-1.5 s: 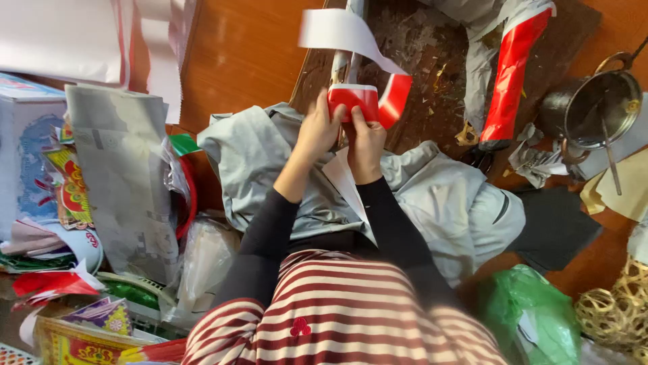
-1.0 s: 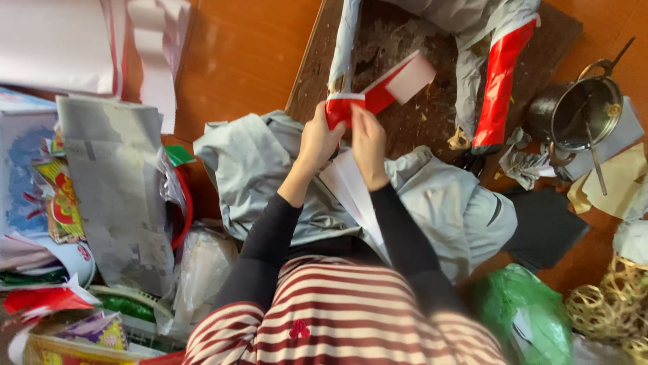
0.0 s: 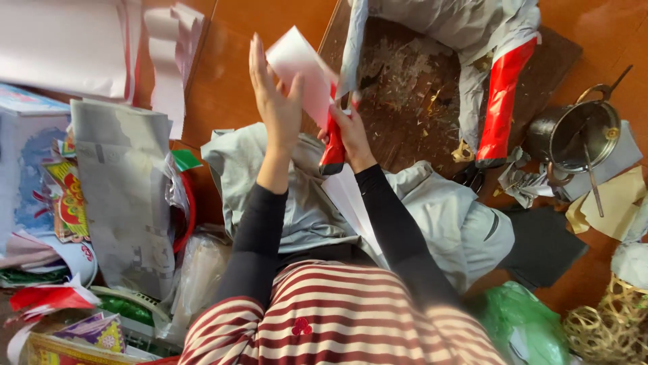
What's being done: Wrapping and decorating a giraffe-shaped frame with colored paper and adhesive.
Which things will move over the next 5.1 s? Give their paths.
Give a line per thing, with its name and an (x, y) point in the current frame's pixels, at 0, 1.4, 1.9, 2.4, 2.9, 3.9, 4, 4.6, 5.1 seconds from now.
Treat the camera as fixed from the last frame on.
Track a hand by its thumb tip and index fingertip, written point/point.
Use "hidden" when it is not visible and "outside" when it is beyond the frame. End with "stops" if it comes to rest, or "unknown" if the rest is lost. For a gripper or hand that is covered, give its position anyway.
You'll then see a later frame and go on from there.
paper-covered bamboo giraffe frame: (440, 18) (439, 16) (434, 8) (432, 2) (425, 6) (440, 0) outside (451, 5) (441, 7)
red paper strip with white back: (316, 89) (374, 97) (329, 106) (382, 69) (366, 87) (393, 55) (391, 56) (340, 75) (368, 38)
left hand: (302, 73)/(252, 37) (344, 111)/(332, 101) (339, 110)/(310, 80) (365, 84)/(362, 48) (343, 103)/(333, 91) (345, 71)/(325, 44) (353, 76)/(336, 54) (364, 98)/(326, 54) (360, 46)/outside
right hand: (333, 102)/(329, 105) (350, 101)/(351, 95) (339, 96)/(332, 92) (374, 97)/(364, 89) (342, 86)/(342, 92) (367, 73)/(357, 75) (369, 75)/(359, 76) (349, 63)/(341, 54) (359, 56)/(353, 74)

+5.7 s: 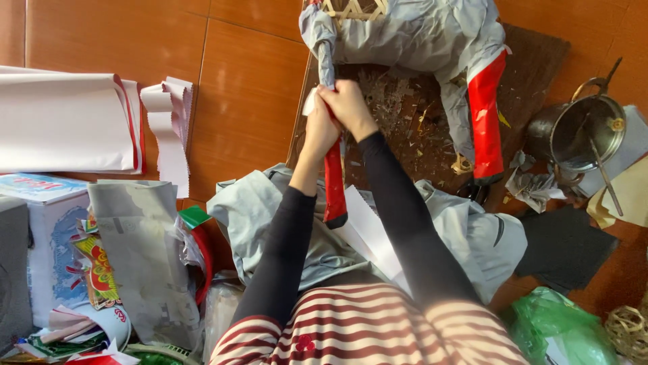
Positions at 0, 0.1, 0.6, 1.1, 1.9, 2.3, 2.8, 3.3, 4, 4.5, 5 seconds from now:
paper-covered bamboo giraffe frame: (405, 36) (408, 33) (406, 31) (396, 16) (393, 20) (391, 24) (401, 34) (398, 29) (408, 35) (398, 30) (398, 27)
red paper strip with white back: (332, 157) (334, 148) (325, 139) (317, 127) (317, 131) (319, 138) (333, 136) (334, 134) (334, 136) (335, 136) (338, 129)
thin glue brush stick: (605, 177) (605, 177) (605, 177) (609, 149) (539, 153) (536, 156) (362, 115) (332, 97) (477, 129) (562, 149) (562, 149)
left hand: (338, 107)/(324, 90) (346, 119)/(316, 82) (313, 84)/(289, 59) (317, 73)/(320, 64) (312, 74)/(315, 69) (311, 76)/(316, 74) (305, 85)/(314, 70) (281, 84)/(310, 69) (293, 80)/(326, 69) (289, 84)/(324, 68) (335, 102)/(337, 95)
right hand: (322, 86)/(328, 93) (323, 81)/(320, 86) (398, 109)/(410, 87) (611, 163)/(618, 159) (515, 167)/(532, 161) (531, 174)/(522, 169) (382, 144)/(376, 125) (354, 133)/(343, 113) (526, 144)/(545, 134) (324, 80)/(332, 79) (332, 71)/(336, 79)

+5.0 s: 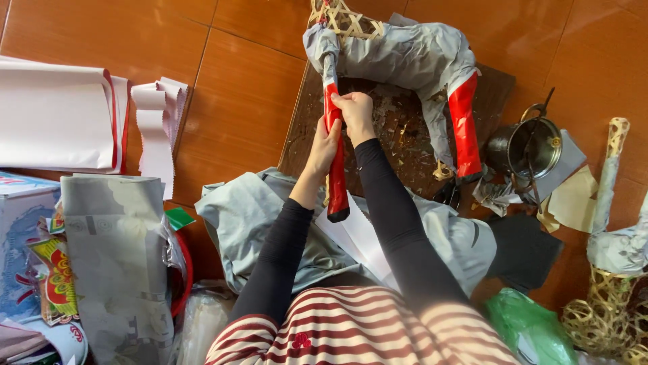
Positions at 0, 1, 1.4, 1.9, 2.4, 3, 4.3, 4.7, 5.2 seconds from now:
paper-covered bamboo giraffe frame: (393, 57) (393, 53) (399, 55) (399, 24) (306, 21) (301, 36) stops
red paper strip with white back: (335, 147) (332, 142) (338, 143) (393, 89) (368, 151) (353, 149) stops
thin glue brush stick: (531, 164) (531, 164) (531, 164) (531, 164) (531, 164) (530, 154) (499, 158) stops
metal glue pot: (529, 148) (529, 148) (529, 148) (529, 148) (529, 148) (532, 138) (493, 141) stops
black paper sheet: hidden hidden hidden hidden hidden hidden (539, 259) (528, 252) (527, 249)
left hand: (337, 120)/(338, 114) (318, 159)/(326, 150) (306, 163)/(312, 158) (312, 156)/(332, 144) (354, 169)/(352, 148) (331, 210)/(332, 205) (346, 226)/(348, 219) (348, 229)/(350, 223) (355, 227)/(357, 221)
right hand: (333, 93)/(336, 100) (345, 92)/(319, 109) (364, 142)/(335, 142) (437, 162)/(402, 125) (498, 177)/(502, 177) (521, 173)/(520, 164) (512, 276)/(524, 277) (531, 277)/(547, 283) (540, 281)/(544, 287)

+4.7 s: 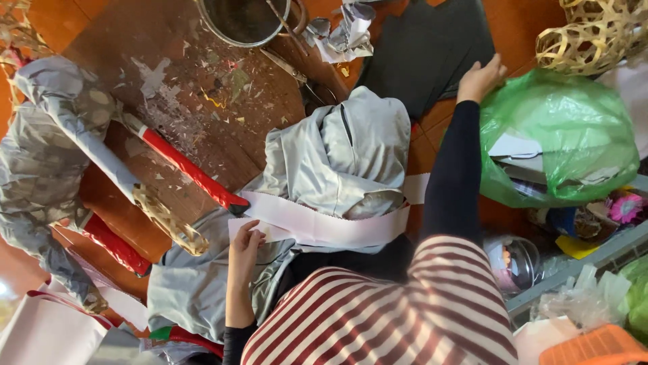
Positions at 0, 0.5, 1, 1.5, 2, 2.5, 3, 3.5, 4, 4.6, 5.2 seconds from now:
paper-covered bamboo giraffe frame: (46, 152) (46, 152) (46, 152) (46, 152) (46, 152) (46, 152) (46, 152) (46, 152) (46, 152) (46, 152) (190, 157)
black paper sheet: (451, 46) (445, 45) (471, 46) (397, 67) (243, 150) (232, 183) (261, 190) (251, 198) (226, 241) (168, 243) (179, 235)
black paper sheet: (451, 46) (444, 45) (469, 47) (384, 76) (220, 165) (217, 193) (338, 118) (355, 90) stops
left hand: (257, 231)/(258, 221) (255, 228)/(256, 218) (257, 226)/(258, 216) (271, 220)/(274, 207) (249, 193)/(260, 185) (259, 194)/(271, 187) (252, 213)/(258, 205) (241, 220)/(246, 210) (216, 248)/(235, 232) (178, 251)/(199, 224) (197, 227)/(203, 209)
right hand: (478, 63)/(500, 51) (489, 58)/(497, 60) (513, 60)/(531, 45) (390, 112)/(395, 117) (282, 190)/(280, 178) (251, 216)/(243, 206) (398, 100)/(400, 77) (381, 94)/(378, 88) (237, 218)/(234, 210) (201, 238)/(190, 238) (191, 226)/(195, 219)

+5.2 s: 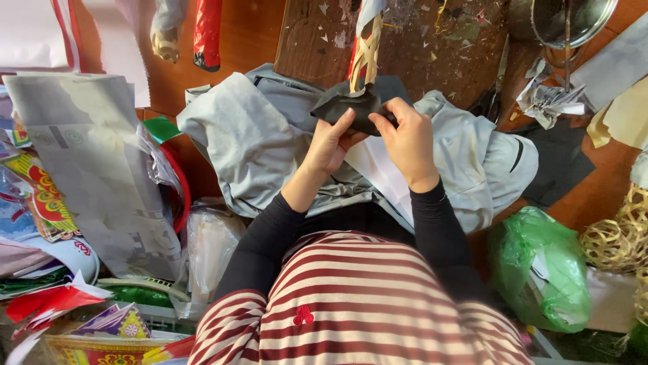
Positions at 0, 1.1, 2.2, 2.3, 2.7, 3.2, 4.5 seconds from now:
paper-covered bamboo giraffe frame: (369, 30) (375, 22) (375, 25) (375, 27) (374, 18) (372, 16) outside
red paper strip with white back: (385, 172) (385, 172) (385, 172) (385, 172) (385, 172) (385, 172) (530, 67)
black paper sheet: (346, 106) (372, 108) (376, 104) (374, 104) (359, 120) (361, 106) (337, 123)
left hand: (350, 111)/(356, 98) (383, 93)/(364, 42) (379, 82)/(371, 53) (374, 79)/(375, 58) (345, 68)/(375, 63) (383, 82)/(375, 85) (353, 94)/(347, 92)
right hand: (372, 114)/(383, 114) (388, 80)/(388, 80) (391, 88)/(393, 71) (386, 77)/(404, 57) (351, 51)/(387, 9) (382, 62)/(398, 42) outside

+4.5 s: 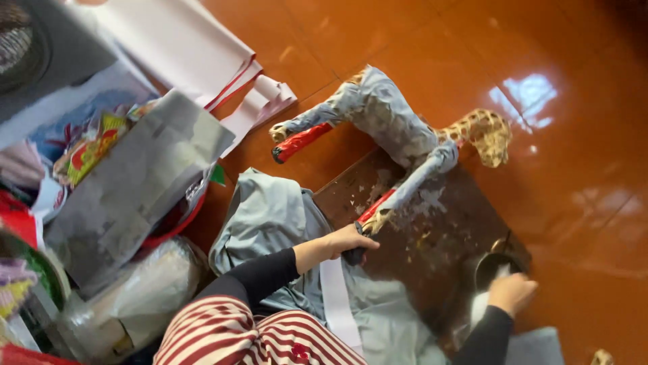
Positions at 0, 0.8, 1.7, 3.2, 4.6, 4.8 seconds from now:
paper-covered bamboo giraffe frame: (393, 122) (388, 129) (399, 126) (425, 200) (423, 203) (427, 207)
red paper strip with white back: (375, 208) (382, 212) (391, 208) hidden hidden hidden
red paper strip with white back: (484, 304) (433, 308) (423, 281) (458, 271) (461, 279) (474, 280)
black paper sheet: (354, 253) (369, 257) hidden (364, 261) (368, 268) (368, 267)
left hand: (377, 243)/(372, 240) (388, 233)/(391, 233) (380, 223)/(373, 226) (369, 233)/(368, 230) (389, 258)/(387, 243) (384, 250)/(390, 243)
right hand: (506, 275)/(510, 280) (416, 251)/(419, 230) (379, 253)/(383, 237) (408, 262)/(409, 257) (406, 269)/(397, 267) (388, 250)/(402, 244)

